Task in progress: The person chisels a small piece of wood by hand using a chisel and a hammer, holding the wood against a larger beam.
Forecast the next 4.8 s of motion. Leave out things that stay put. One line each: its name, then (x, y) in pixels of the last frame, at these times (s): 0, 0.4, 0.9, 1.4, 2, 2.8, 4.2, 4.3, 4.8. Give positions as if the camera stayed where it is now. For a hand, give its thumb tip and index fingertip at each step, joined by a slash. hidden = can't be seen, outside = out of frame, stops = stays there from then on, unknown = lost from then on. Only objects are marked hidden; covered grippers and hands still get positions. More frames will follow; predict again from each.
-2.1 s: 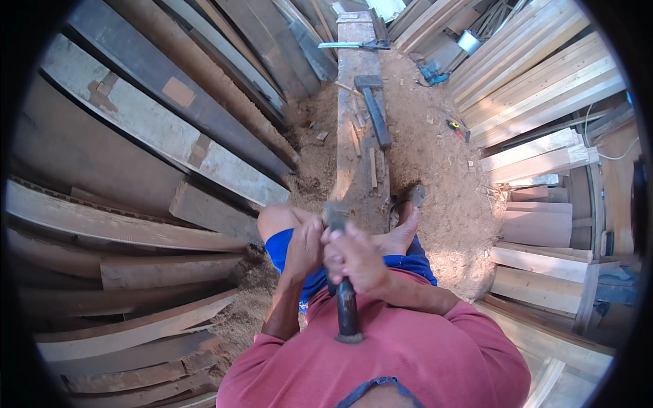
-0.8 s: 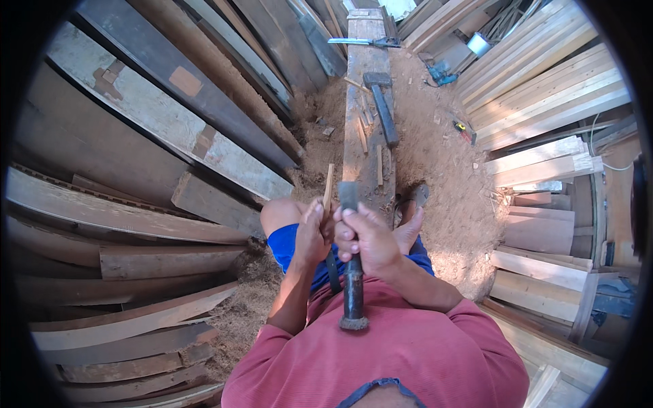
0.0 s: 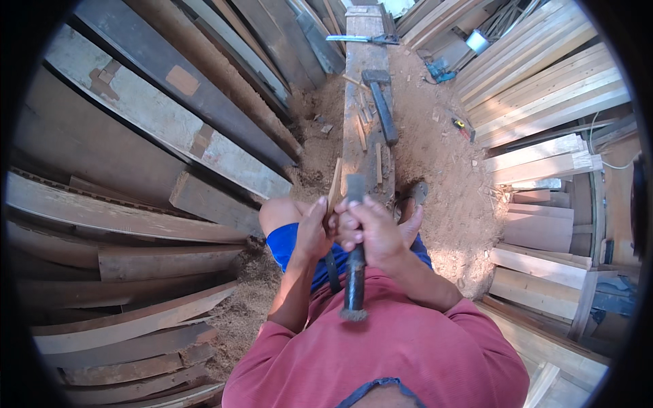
wide chisel with dark handle: (355, 247) (343, 269) (380, 245) (342, 268) (395, 230) (341, 261) (383, 211) (373, 220) (355, 264)
thin wooden stick: (333, 194) (326, 194) (333, 238) (330, 192) (343, 233) (332, 187) (344, 205) (340, 198) (338, 193)
left hand: (321, 197)/(337, 213) (314, 206)/(326, 214) (326, 241)/(337, 251) (311, 207)/(327, 211) (332, 243)/(341, 257) (320, 199)/(334, 201) (337, 212)/(352, 230) (328, 198)/(345, 213) (331, 223)/(332, 239)
right hand: (356, 199)/(349, 203) (332, 234)/(326, 242) (382, 209)/(374, 211) (330, 231)/(324, 238) (389, 196)/(378, 195) (334, 218)/(326, 220) (373, 176)/(368, 181) (378, 179)/(368, 181) (350, 223)/(342, 229)

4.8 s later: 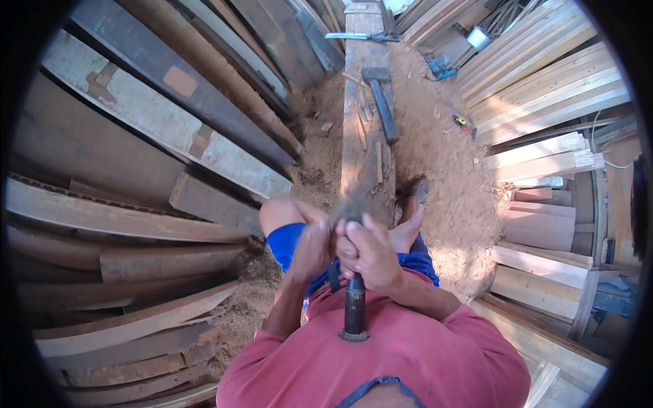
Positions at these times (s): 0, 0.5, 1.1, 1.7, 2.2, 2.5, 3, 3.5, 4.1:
wide chisel with dark handle: (353, 267) (366, 244) (347, 273) (341, 261) (349, 274) (404, 241) (344, 272) (368, 250) (396, 268)
thin wooden stick: (336, 195) (334, 190) (334, 192) (329, 176) (335, 192) (339, 227) (336, 187) (337, 188) (351, 255)
left hand: (330, 225)/(331, 241) (319, 196)/(338, 206) (322, 212)/(334, 218) (314, 188)/(332, 197) (324, 212)/(337, 218) (335, 241)/(342, 248) (316, 194)/(331, 208) (321, 196)/(339, 209) (338, 252)/(341, 259)
right hand: (348, 226)/(339, 232) (368, 209)/(355, 208) (339, 246)/(332, 254) (334, 221)/(327, 229) (339, 245)/(333, 255) (415, 209)/(401, 209) (333, 239)/(327, 246) (369, 208)/(361, 212) (394, 232)/(383, 239)

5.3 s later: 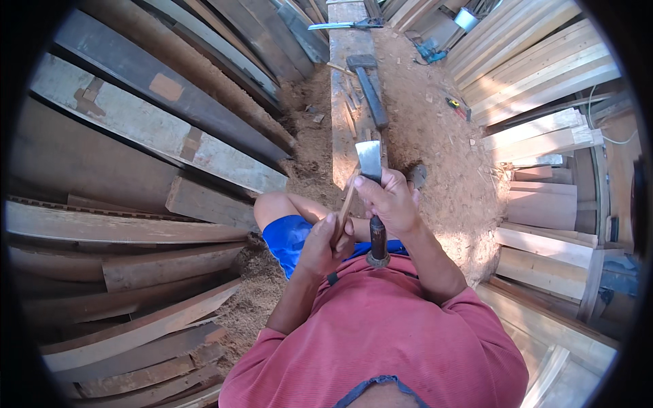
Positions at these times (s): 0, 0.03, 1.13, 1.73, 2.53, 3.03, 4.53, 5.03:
wide chisel with dark handle: (375, 205) (376, 204) (393, 237) (341, 265) (378, 211) (345, 257) (384, 215) (386, 211)
thin wooden stick: (343, 213) (344, 212) (322, 219) (329, 182) (351, 198) hidden (346, 207) (352, 215)
left hand: (329, 212)/(348, 233) (331, 212)/(350, 231) (312, 228)/(325, 243) (320, 202)/(329, 220) (342, 201)/(354, 214) (321, 201)/(334, 199) (345, 215)/(343, 219) (344, 219)/(353, 230)
right hand: (357, 182)/(350, 183) (359, 181)/(351, 181) (396, 193)/(387, 199) (335, 225)/(328, 236) (371, 179)/(363, 177) (336, 212)/(326, 222) (367, 192)/(366, 194) (371, 189)/(374, 186)

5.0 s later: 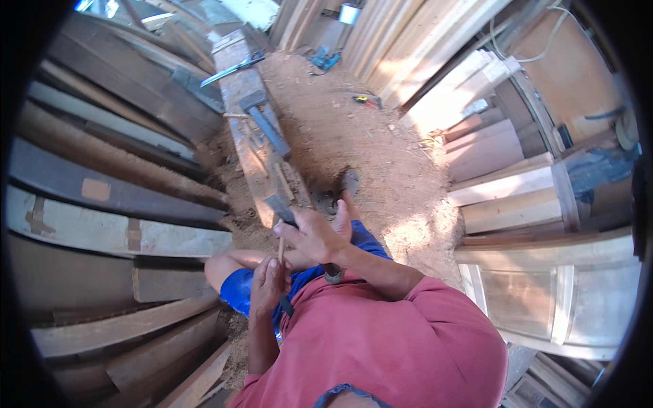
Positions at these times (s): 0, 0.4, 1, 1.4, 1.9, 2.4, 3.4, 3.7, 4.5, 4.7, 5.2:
wide chisel with dark handle: (306, 237) (296, 267) (330, 254) (280, 295) (298, 249) (299, 237) (315, 256) (275, 292) (311, 256) (284, 273) (281, 290)
thin wooden stick: (281, 251) (269, 218) (263, 273) (256, 225) (263, 248) (275, 246) (261, 274) (248, 218) (278, 276) (253, 240) (258, 251)
left hand: (274, 257)/(288, 263) (257, 231)/(274, 233) (266, 284)/(275, 293) (246, 250)/(256, 240) (262, 262)/(270, 264) (272, 258)/(282, 262) (257, 280)/(274, 291) (237, 239)/(254, 240) (269, 283)/(284, 293) (242, 246)/(261, 253) (249, 268)/(261, 273)
right hand: (283, 223)/(287, 218) (283, 222)/(275, 227) (325, 216)/(315, 222) (257, 266)/(254, 273) (272, 228)/(273, 229) (272, 222)/(273, 222) (306, 213)/(298, 218) (251, 253)/(247, 258) (301, 222)/(295, 225) (266, 232)/(261, 237) (267, 256)/(263, 263)

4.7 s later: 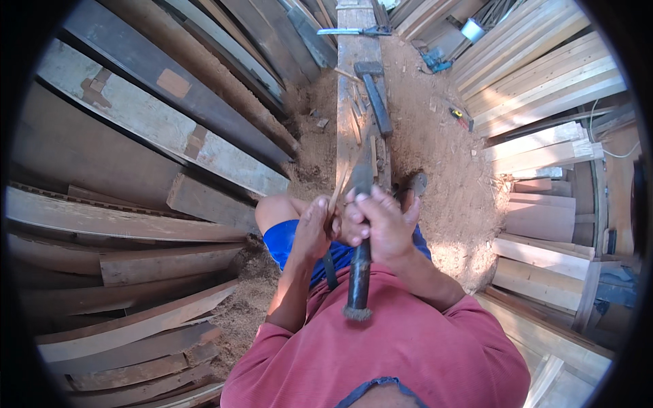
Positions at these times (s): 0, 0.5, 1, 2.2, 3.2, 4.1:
wide chisel with dark handle: (361, 243) (357, 259) (379, 218) (375, 241) (358, 254) (348, 238)
thin wooden stick: (335, 198) (337, 211) (347, 219) (324, 207) (335, 195) (323, 185)
left hand: (322, 200)/(336, 214) (322, 224)/(328, 234) (333, 214)/(351, 232) (314, 216)/(328, 230) (320, 200)/(338, 210) (313, 186)/(331, 197)
right hand: (362, 196)/(354, 199) (358, 220)/(350, 226) (358, 190)/(355, 189) (376, 197)/(366, 202) (354, 218)/(349, 220) (349, 198)/(339, 200)

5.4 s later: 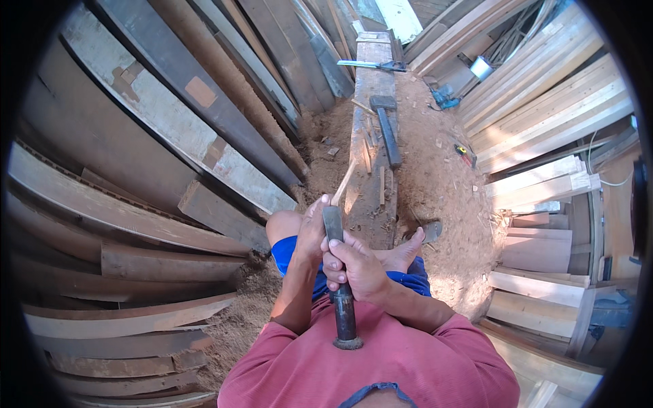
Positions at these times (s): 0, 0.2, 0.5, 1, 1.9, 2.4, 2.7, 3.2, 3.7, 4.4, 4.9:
wide chisel with dark handle: (340, 275) (345, 281) (388, 275) (353, 277) (368, 249) (356, 278) (399, 270) (367, 275) (352, 282) (391, 241) (381, 243)
thin wooden stick: (340, 191) (341, 200) (352, 257) (349, 202) (346, 206) (351, 199) (357, 264) (352, 235) (346, 204) (358, 240) (353, 214)
left hand: (322, 199)/(334, 213) (322, 209)/(333, 224) (335, 253)/(341, 270) (328, 222)/(341, 230) (333, 211)/(347, 225) (332, 216)/(341, 224) (340, 263)/(343, 270) (337, 238)/(341, 248) (328, 221)/(338, 223) (343, 243)/(358, 262) (342, 225)/(353, 237)
right hand: (335, 240)/(329, 245) (335, 251)/(329, 258) (389, 240)/(378, 247) (348, 245)/(341, 253) (373, 212)/(362, 210) (347, 245)/(339, 250) (406, 235)/(394, 240) (364, 243)/(356, 247) (343, 244)/(338, 249) (377, 220)/(366, 218) (392, 205)/(382, 199)

